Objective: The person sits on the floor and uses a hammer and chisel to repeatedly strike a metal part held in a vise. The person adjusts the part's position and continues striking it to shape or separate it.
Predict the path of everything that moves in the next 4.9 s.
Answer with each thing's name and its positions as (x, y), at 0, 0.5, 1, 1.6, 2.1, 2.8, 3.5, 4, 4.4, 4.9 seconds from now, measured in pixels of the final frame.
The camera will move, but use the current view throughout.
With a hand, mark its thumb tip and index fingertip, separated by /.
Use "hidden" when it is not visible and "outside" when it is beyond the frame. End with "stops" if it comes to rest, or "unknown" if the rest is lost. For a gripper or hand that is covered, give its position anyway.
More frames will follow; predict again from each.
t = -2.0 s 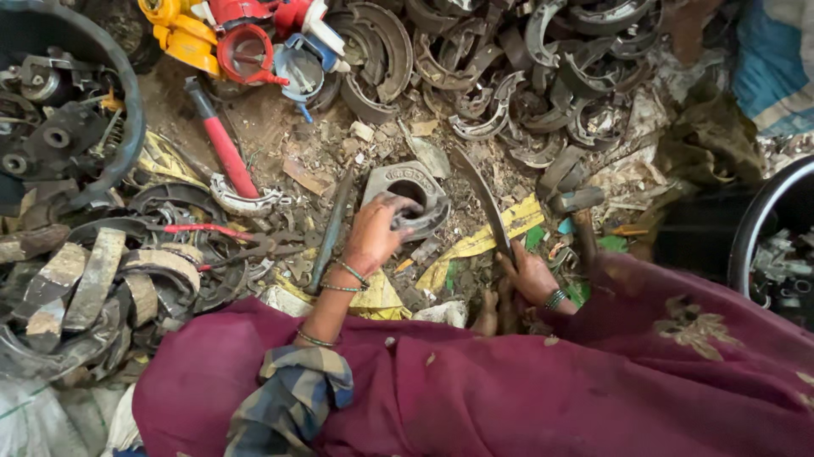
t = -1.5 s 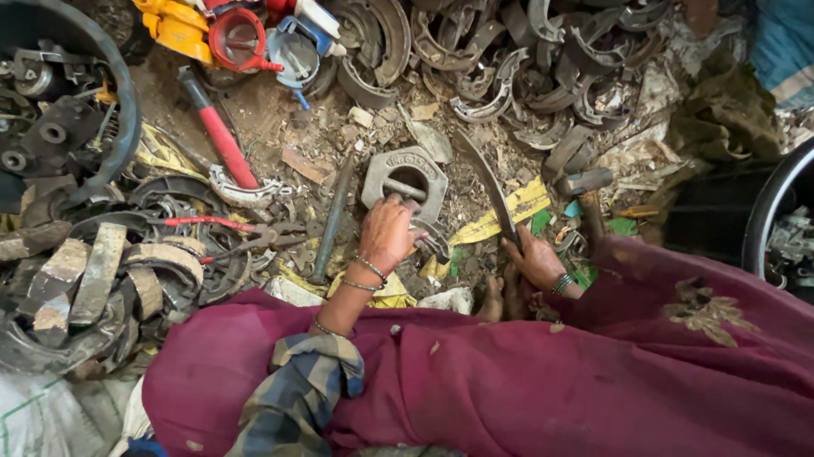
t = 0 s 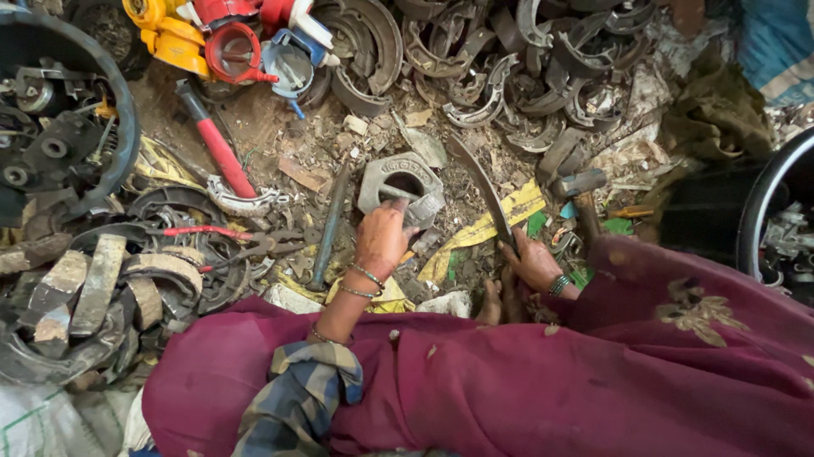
curved steel machete: (487, 193) (544, 185) (614, 197) hidden hidden (503, 161) (664, 177) (647, 186) (523, 147) (504, 148)
right hand: (502, 246)/(512, 239) (507, 228)/(521, 220) (520, 219)/(525, 207) (486, 240)/(494, 234) (485, 236)/(494, 225) (502, 231)/(512, 225) (540, 217)/(553, 210) (530, 227)/(541, 220) (517, 227)/(531, 222) (509, 231)/(523, 223)

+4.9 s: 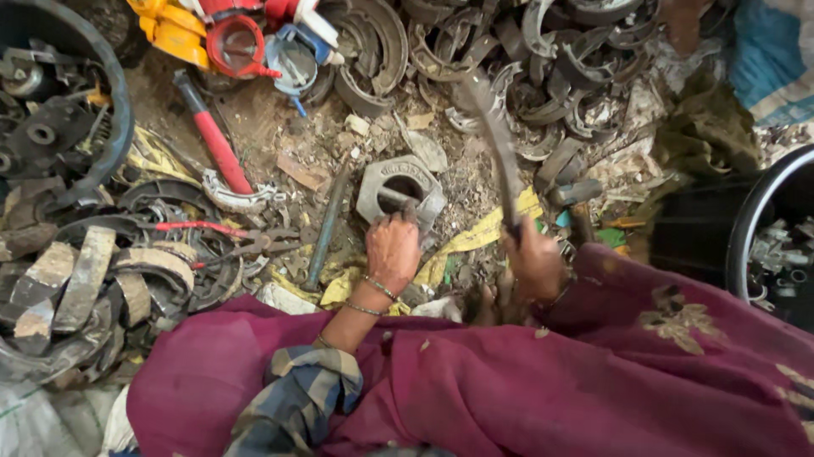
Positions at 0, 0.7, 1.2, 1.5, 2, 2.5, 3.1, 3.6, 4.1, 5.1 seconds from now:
curved steel machete: (500, 155) (562, 235) (580, 247) (476, 160) (515, 150) (523, 146) (580, 189) (460, 202) (461, 206) (463, 210)
curved metal brake shoe: (427, 208) (428, 209) (430, 205) (433, 208) (434, 207) (433, 209) (431, 209) (431, 208) (401, 162) (376, 170)
left hand: (408, 232)/(406, 208) (415, 234)/(406, 202) (418, 232)/(407, 202) (411, 231)/(410, 204) (415, 232)/(411, 201) (412, 233)/(412, 206) (410, 231)/(408, 201) (425, 231)/(420, 192) (404, 196)/(392, 158) (354, 173)/(346, 160)
right hand: (503, 236)/(517, 228) (490, 237)/(495, 234) (490, 243)/(497, 237) (500, 232)/(511, 226) (510, 235)/(521, 226) (504, 226)/(518, 221) (513, 236)/(532, 222) (486, 262)/(498, 252) (482, 263)/(493, 253) (482, 263)/(491, 252)

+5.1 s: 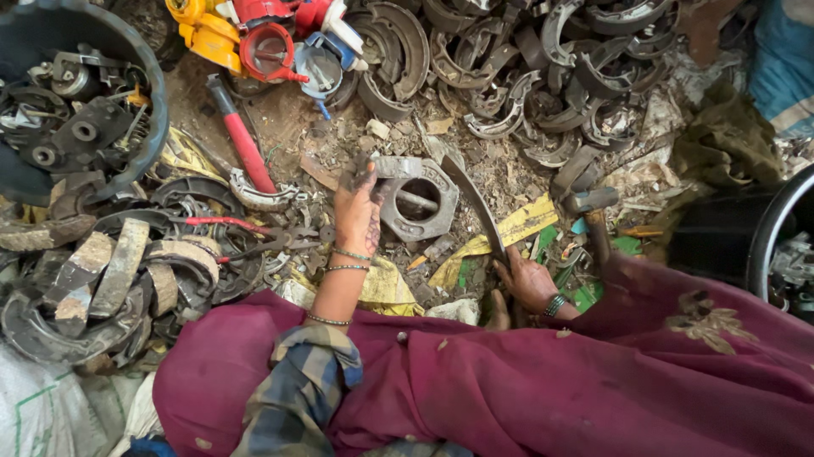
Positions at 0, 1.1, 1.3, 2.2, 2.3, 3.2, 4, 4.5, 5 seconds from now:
curved steel machete: (481, 211) (478, 207) (478, 207) (487, 195) (502, 175) (482, 173) (485, 166) (503, 165) (475, 177)
curved metal brake shoe: (396, 168) (435, 184) (439, 186) (452, 192) (450, 189) (454, 187) (451, 184) (440, 183) (445, 188)
left hand: (374, 169)/(367, 157) (417, 188)/(416, 185) (419, 191)/(419, 187) (436, 198)/(438, 193) (435, 199)/(438, 193) (444, 199)/(443, 192) (442, 198)/(442, 192) (425, 194)/(428, 196) (428, 203)/(429, 197)
right hand: (498, 264)/(508, 254) (496, 264)/(505, 250) (496, 264)/(505, 250) (500, 260)/(510, 248) (509, 253)/(522, 243) (508, 242)/(522, 228) (509, 233)/(522, 228) (513, 232)/(525, 225) (504, 239)/(519, 233)

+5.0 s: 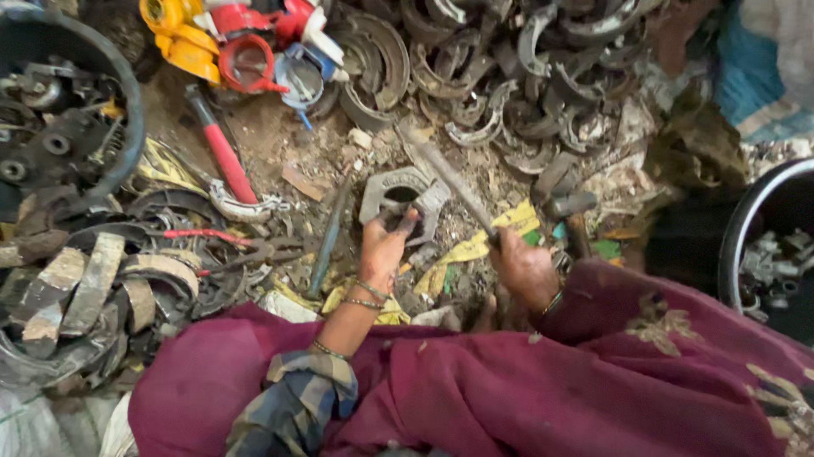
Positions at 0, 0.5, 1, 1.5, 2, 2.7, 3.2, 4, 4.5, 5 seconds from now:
curved steel machete: (459, 188) (505, 152) (486, 170) (544, 147) (529, 161) (461, 200) (471, 202) (501, 189) (494, 179) (484, 195)
left hand: (413, 214)/(414, 208) (406, 210)/(409, 210) (420, 217)/(419, 211) (418, 214)/(419, 210) (425, 218)/(423, 212) (426, 220)/(423, 215) (424, 217)/(422, 214) (435, 245)/(425, 232) (440, 246)/(427, 234) (443, 247)/(428, 227)
right hand: (489, 248)/(503, 242) (505, 238)/(519, 230) (500, 252)/(515, 245) (521, 239)/(539, 230) (517, 243)/(531, 233) (500, 254)/(505, 243) (498, 255)/(507, 248) (496, 259)/(509, 251) (488, 254)/(502, 245) (488, 262)/(500, 256)

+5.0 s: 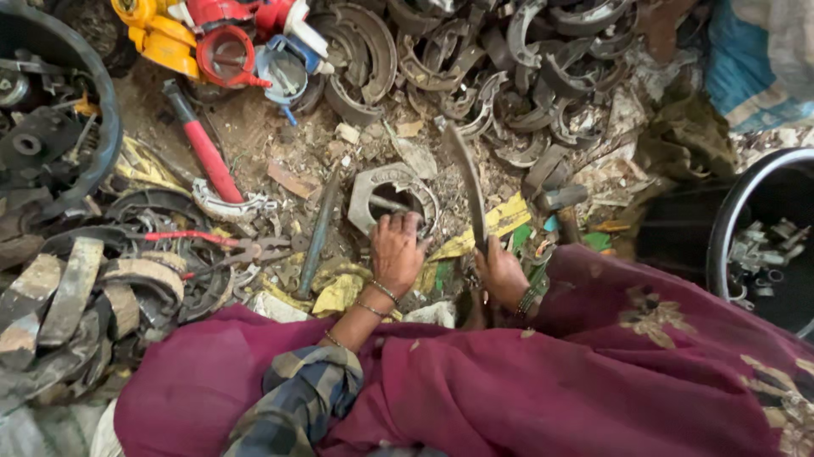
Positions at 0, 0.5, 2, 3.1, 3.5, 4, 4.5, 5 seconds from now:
curved steel machete: (472, 188) (463, 208) (470, 202) (470, 204) (472, 203) (471, 203) (471, 205) (470, 196)
curved metal brake shoe: (424, 198) (416, 190) (405, 201) (422, 218) (417, 221) (424, 225) (394, 180) (382, 180)
left hand: (432, 241)/(417, 222) (414, 211)/(400, 201) (418, 238)/(388, 182) (409, 219)/(410, 209) (394, 216)/(392, 205) (414, 234)/(411, 208) (395, 206)/(376, 179) (380, 202)/(365, 181)

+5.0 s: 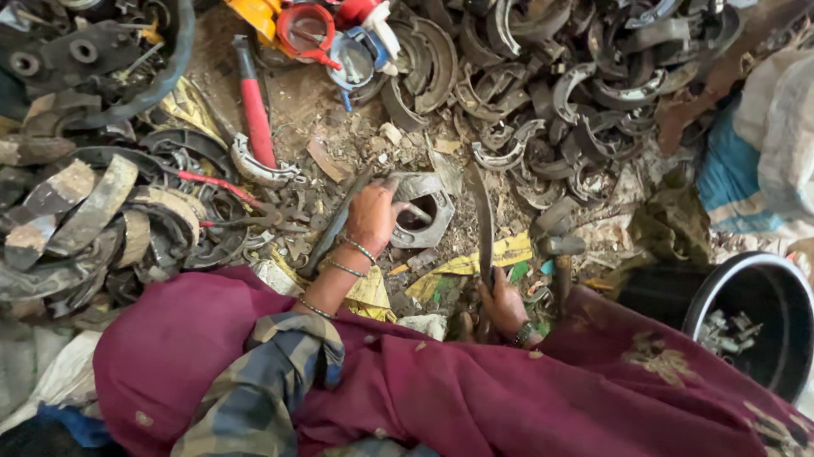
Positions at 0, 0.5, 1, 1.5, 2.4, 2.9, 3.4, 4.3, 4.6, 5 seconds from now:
curved steel machete: (485, 222) (454, 203) (490, 195) (521, 178) (690, 202) (650, 173) (657, 174) (517, 143) (455, 172) (516, 182)
right hand: (479, 282)/(490, 269) (476, 256)/(484, 252) (471, 231)/(481, 223) (494, 214)/(506, 210) (537, 218)/(546, 207) (524, 229)/(543, 212) (522, 231)/(540, 217) (493, 232)/(504, 227) (469, 238)/(480, 232) (484, 226)/(500, 217)

